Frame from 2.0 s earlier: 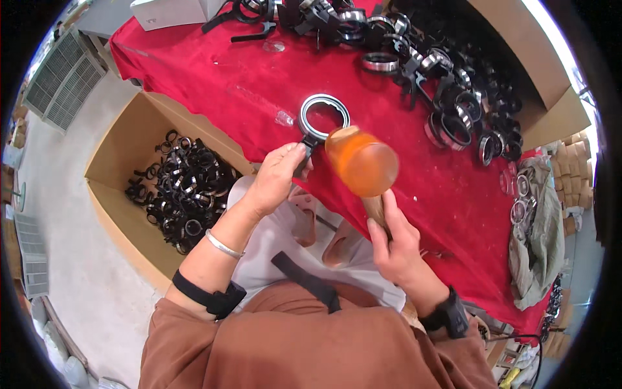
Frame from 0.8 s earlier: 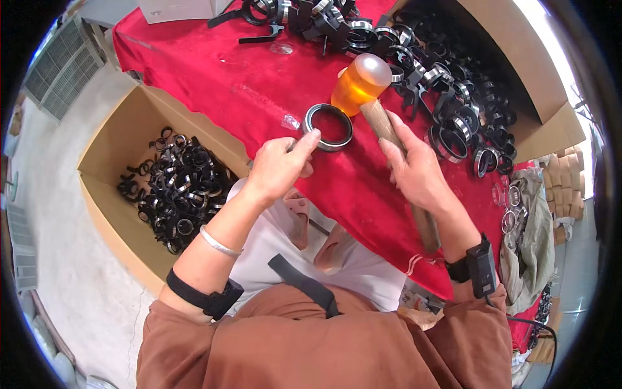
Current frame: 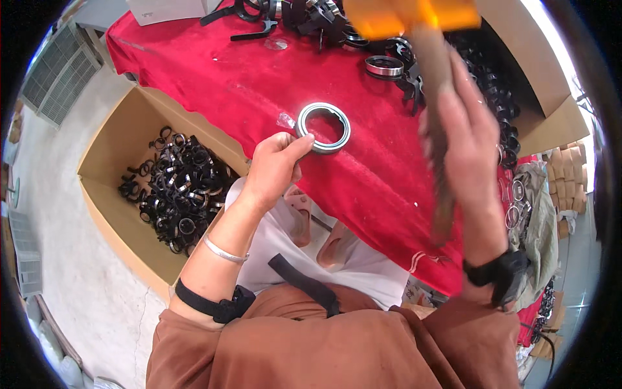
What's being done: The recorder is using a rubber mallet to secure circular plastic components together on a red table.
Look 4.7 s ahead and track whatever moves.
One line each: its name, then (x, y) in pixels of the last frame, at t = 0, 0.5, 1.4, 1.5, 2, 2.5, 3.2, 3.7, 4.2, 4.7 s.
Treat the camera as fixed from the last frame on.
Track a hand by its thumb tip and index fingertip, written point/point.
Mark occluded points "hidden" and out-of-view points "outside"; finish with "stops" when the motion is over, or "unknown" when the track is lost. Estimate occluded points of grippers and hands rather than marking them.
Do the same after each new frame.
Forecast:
orange mallet with wooden handle: (428, 47) (387, 106) (369, 102) (372, 85) (422, 87) (459, 187) (463, 183) (439, 172) (424, 140) (346, 99)
black and silver ring with handle: (323, 127) (333, 126) (327, 128) (326, 128) (324, 125) (189, 154) hidden hidden hidden hidden
black and silver ring with handle: (384, 67) (384, 67) (384, 67) (384, 67) (384, 67) (384, 67) (416, 66) (342, 133) (333, 127) (336, 133)
left hand: (314, 135)/(306, 154) (314, 134)/(305, 154) (315, 134)/(309, 151) (313, 134)/(307, 152) (312, 133)/(307, 150) (165, 160)/(163, 159) (420, 86)/(417, 101) (300, 148)/(299, 168) (312, 143)/(312, 161) (316, 136)/(315, 160)
right hand: (417, 112)/(416, 77) (404, 134)/(406, 104) (380, 136)/(386, 104) (386, 127)/(394, 87) (412, 146)/(419, 105) (454, 224)/(464, 195) (460, 218)/(463, 194) (435, 218)/(446, 179) (426, 205)/(438, 155) (376, 141)/(378, 94)

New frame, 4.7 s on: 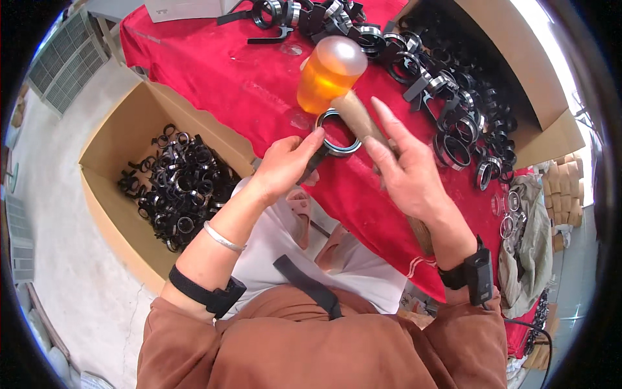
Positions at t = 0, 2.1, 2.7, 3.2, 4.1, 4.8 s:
orange mallet with wooden handle: (347, 104) (397, 145) (406, 168) (427, 175) (424, 172) (410, 175)
black and silver ring with handle: (339, 132) (340, 133) (331, 130) (237, 127) hidden hidden
black and silver ring with handle: (266, 13) (266, 13) (266, 13) (266, 13) (253, 19) (345, 145)
left hand: (317, 138)/(314, 162) (311, 128)/(313, 146) (307, 126)/(311, 145) (208, 132)/(216, 146) (232, 29)/(225, 16) (321, 179)/(323, 161)
right hand: (373, 142)/(375, 101) (410, 178)/(415, 151) (406, 218)/(417, 178) (425, 213)/(433, 186) (430, 209)/(429, 188) (411, 214)/(416, 184)

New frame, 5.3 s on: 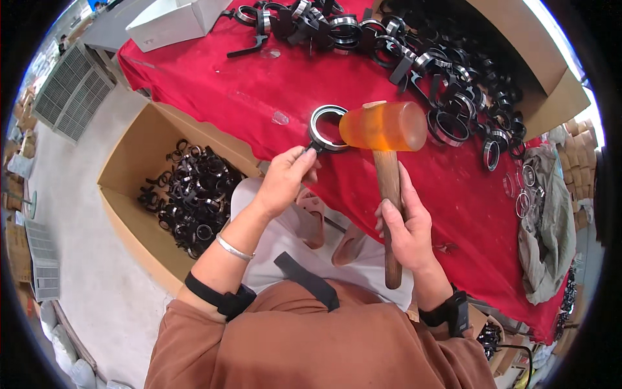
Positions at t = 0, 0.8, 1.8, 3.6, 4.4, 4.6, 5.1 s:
orange mallet with wooden handle: (385, 154) (331, 117) (370, 76) (377, 82) (386, 126) (418, 113) (449, 170)
black and silver ring with handle: (329, 127) (330, 132) (328, 135) (328, 138) (333, 137) (326, 137) (230, 145)
left hand: (313, 151)/(315, 166) (320, 150)/(321, 166) (313, 137)/(315, 154) (304, 132)/(310, 152) (307, 131)/(315, 146) (303, 131)/(311, 148) (207, 150)/(218, 158)
right hand: (389, 201)/(401, 163) (379, 159)/(384, 115) (401, 119)/(403, 90) (379, 121)/(378, 83) (399, 155)/(402, 125) (420, 162)/(425, 129) (443, 210)/(453, 180)

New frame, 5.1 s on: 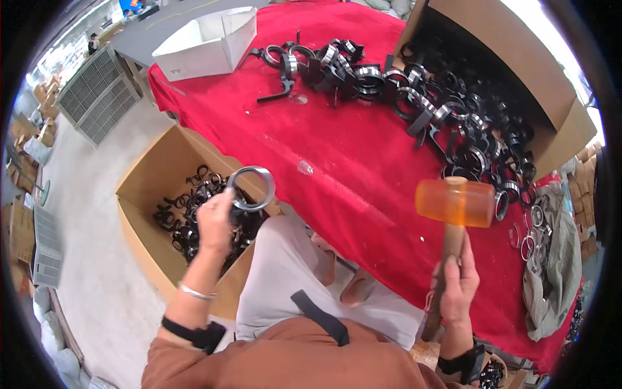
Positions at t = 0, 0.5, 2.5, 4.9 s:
orange mallet with wooden handle: (454, 226) (430, 182) (413, 163) (413, 163)
left hand: (227, 190)/(237, 197) (256, 98)/(256, 68) unknown
right hand: (447, 258)/(458, 229) (440, 222)/(447, 191) (358, 275)/(358, 273) (379, 245)/(384, 232)

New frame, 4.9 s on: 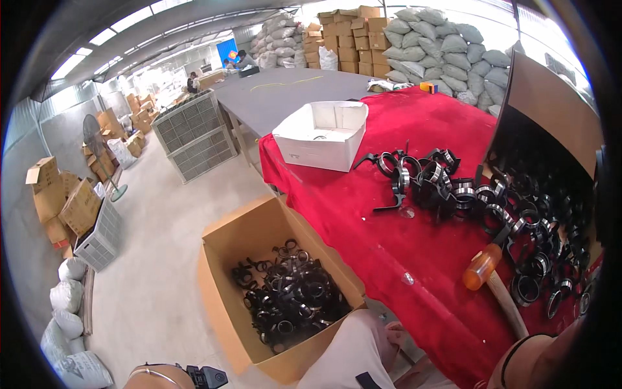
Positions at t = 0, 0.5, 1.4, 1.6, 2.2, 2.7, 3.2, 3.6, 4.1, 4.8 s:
orange mallet with wooden handle: (492, 279) (492, 279) (492, 279) (492, 279) (492, 279) (492, 279) (492, 279) (492, 279) (487, 279) (502, 307)
black and silver ring with handle: (401, 179) (401, 179) (401, 179) (401, 179) (401, 179) (401, 179) (401, 179) (401, 179) (387, 177) (440, 290)
right hand: (453, 347)/(460, 338) (454, 349)/(461, 338) (521, 365)/(541, 347) unknown

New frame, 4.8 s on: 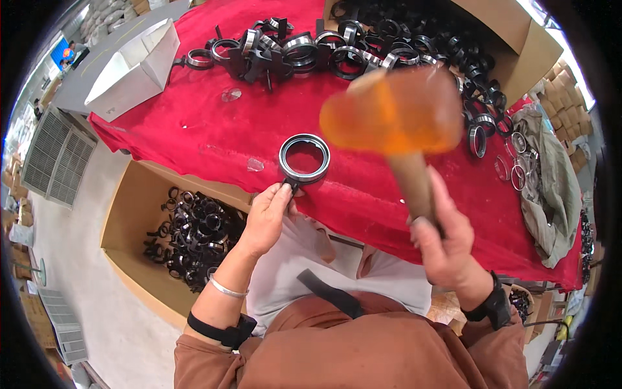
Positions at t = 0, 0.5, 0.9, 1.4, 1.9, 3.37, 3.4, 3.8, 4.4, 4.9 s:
orange mallet with wooden handle: (403, 151) (338, 109) (365, 69) (328, 119) (297, 115) (367, 178) (369, 175) (357, 198) (383, 87) (359, 111)
left hand: (287, 186)/(301, 196) (296, 174)/(304, 198) (291, 174)/(303, 192) (291, 172)/(303, 192) (291, 175)/(303, 192) (293, 185)/(302, 200) stops
right hand: (409, 228)/(413, 179) (376, 192)/(370, 140) (391, 161)/(390, 101) (367, 159)/(366, 134) (350, 157)/(332, 105) (387, 223)/(391, 182) (390, 221)/(394, 177) (374, 240)/(380, 203) (386, 169)/(390, 116) (366, 153)/(367, 117)

